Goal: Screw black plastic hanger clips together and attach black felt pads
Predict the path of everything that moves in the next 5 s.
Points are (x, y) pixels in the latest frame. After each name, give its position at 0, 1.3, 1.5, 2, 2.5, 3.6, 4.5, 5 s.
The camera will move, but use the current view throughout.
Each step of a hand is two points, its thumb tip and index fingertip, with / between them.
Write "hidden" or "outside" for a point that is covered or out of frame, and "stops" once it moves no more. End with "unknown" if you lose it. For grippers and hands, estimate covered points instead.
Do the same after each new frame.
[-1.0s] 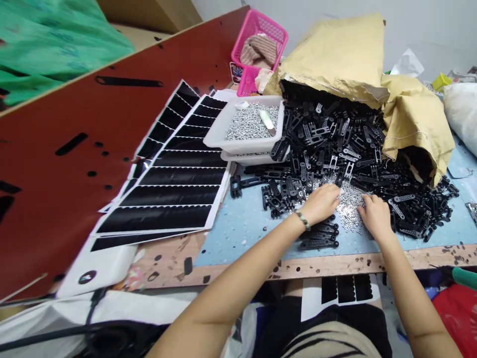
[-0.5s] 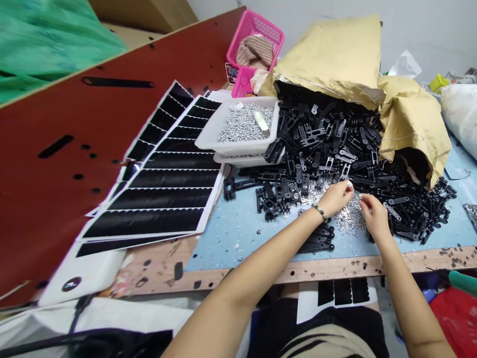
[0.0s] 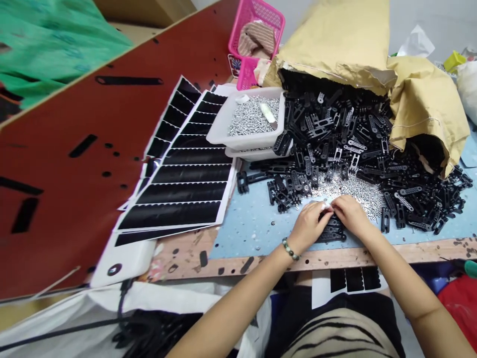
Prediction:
left hand: (331, 213)/(332, 214) (329, 217)/(332, 217) (328, 213)/(330, 216) (333, 212)/(335, 216) (332, 213)/(332, 220) (359, 192)/(361, 191) (327, 220)/(332, 219) (332, 232)/(336, 235)
right hand: (334, 207)/(331, 211) (339, 203)/(335, 204) (340, 203)/(336, 205) (349, 204)/(344, 204) (335, 203)/(336, 204) (374, 191)/(371, 192) (337, 224)/(334, 227) (363, 197)/(358, 192)

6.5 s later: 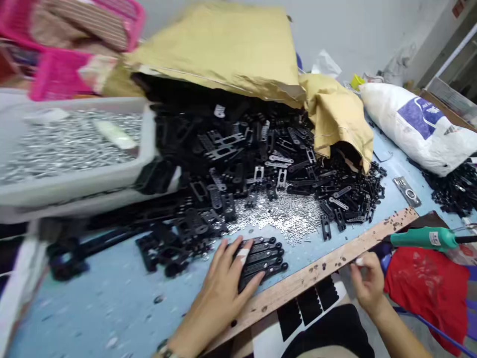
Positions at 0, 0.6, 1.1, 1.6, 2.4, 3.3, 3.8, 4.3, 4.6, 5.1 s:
green electric screwdriver: (425, 238) (373, 230) (302, 230) (305, 233) (316, 228) (327, 241) (337, 238) (322, 237) (376, 237) (449, 246)
bunch of black plastic hanger clips: (262, 260) (262, 269) (264, 270) (267, 267) (268, 265) (269, 263) (270, 261) (272, 260) (272, 258) (263, 258)
left hand: (258, 274)/(252, 241) (267, 288)/(253, 246) (267, 289)/(256, 251) (269, 287)/(258, 250) (269, 285)/(258, 250) (269, 282)/(259, 248) (270, 280)/(259, 248) (271, 280)/(260, 248) (269, 278)/(260, 246) (298, 338)/(301, 309)
right hand: (355, 270)/(358, 267) (355, 235)/(364, 216) (270, 237)/(276, 231) (257, 250)/(263, 240) (259, 254)/(265, 244) (253, 283)/(260, 272) (267, 284)/(269, 276) (252, 290)/(259, 272) (345, 263)/(350, 246) (406, 277)/(433, 266)

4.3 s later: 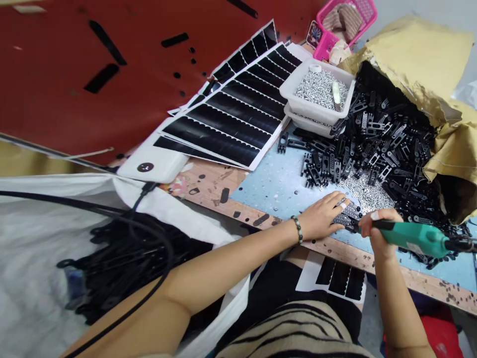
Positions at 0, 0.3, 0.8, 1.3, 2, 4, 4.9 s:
green electric screwdriver: (406, 235) (454, 278) outside outside outside outside hidden
black plastic hanger clip: hidden hidden (355, 227) (355, 227) (337, 221) (346, 233) (346, 233)
left hand: (344, 229)/(351, 203) (342, 226)/(350, 202) (352, 282)/(355, 266) (357, 307)/(362, 301) (322, 243)/(332, 232) (361, 296)/(364, 284) (354, 240)/(360, 233)
right hand: (367, 227)/(372, 220) (448, 272)/(457, 264) (454, 342)/outside (381, 298)/(380, 302) (343, 223)/(341, 226) unknown

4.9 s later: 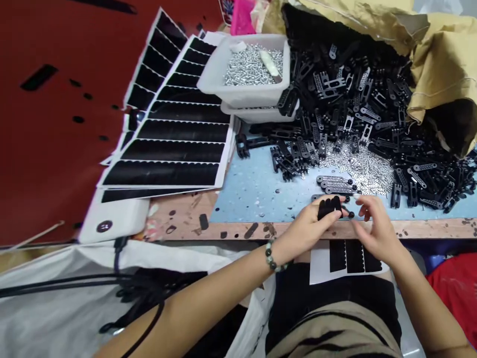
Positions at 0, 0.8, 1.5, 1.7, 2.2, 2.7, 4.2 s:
black plastic hanger clip: (345, 214) (345, 214) (323, 211) (325, 210) (340, 230) stops
strip of black felt pads: (329, 208) (317, 218) (308, 227) (312, 223) (307, 205) (327, 218) (314, 213)
left hand: (342, 215)/(350, 205) (308, 199)/(326, 189) (299, 225)/(320, 211) (303, 222)/(321, 209) (313, 208)/(329, 194) (324, 219)/(336, 202) (312, 210)/(325, 197)
right hand: (352, 220)/(351, 197) (351, 197)/(356, 191) (327, 202)/(330, 204) (328, 203)/(333, 202) (339, 202)/(337, 201) (346, 188)/(347, 191) (338, 187)/(338, 188)

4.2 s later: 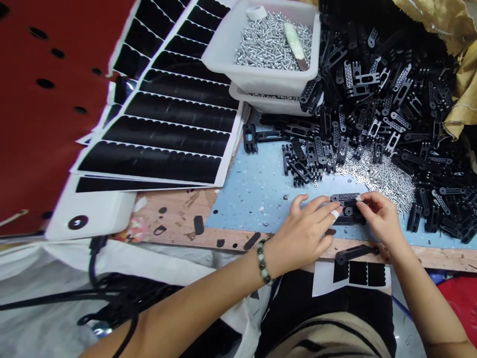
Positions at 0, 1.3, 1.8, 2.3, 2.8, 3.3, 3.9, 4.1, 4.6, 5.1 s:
bunch of black plastic hanger clips: (348, 209) (346, 212) (349, 213) (357, 216) (355, 217) (360, 219) (352, 217) (351, 217) (359, 215) (340, 222)
left hand: (329, 228)/(343, 213) (333, 222)/(339, 204) (341, 226)/(346, 200) (352, 233)/(358, 196) (348, 232)/(352, 210) (351, 221)/(358, 202) (353, 238)/(356, 195) (352, 231)/(357, 200) (360, 237)/(361, 203) (353, 214)/(353, 236)
right hand: (358, 203)/(357, 204) (350, 191)/(350, 195) (354, 195)/(363, 182) (358, 235)/(370, 207) (369, 206)/(365, 202) (366, 204)/(362, 202) (359, 234)/(366, 208) (348, 237)/(348, 211) (400, 239)/(397, 211) (363, 202)/(357, 186)

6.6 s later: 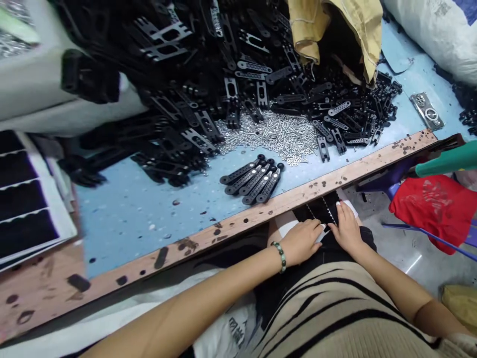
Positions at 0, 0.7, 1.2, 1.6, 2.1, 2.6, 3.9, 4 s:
strip of black felt pads: hidden (356, 207) (265, 208) (255, 230) (261, 228) (260, 231) (242, 230) (242, 230)
left hand: (319, 243)/(323, 231) (334, 225)/(337, 222) (263, 216)/(282, 205) (248, 234)/(257, 212) (253, 234)/(263, 216) (254, 238)/(263, 214) (237, 232)/(245, 212) (235, 232)/(243, 213)
right hand: (332, 224)/(336, 205) (357, 209)/(354, 208) (280, 204)/(284, 197) (260, 191)/(265, 188) (263, 191)/(271, 191) (263, 195)/(270, 195) (249, 189)/(253, 191) (248, 190)/(253, 192)

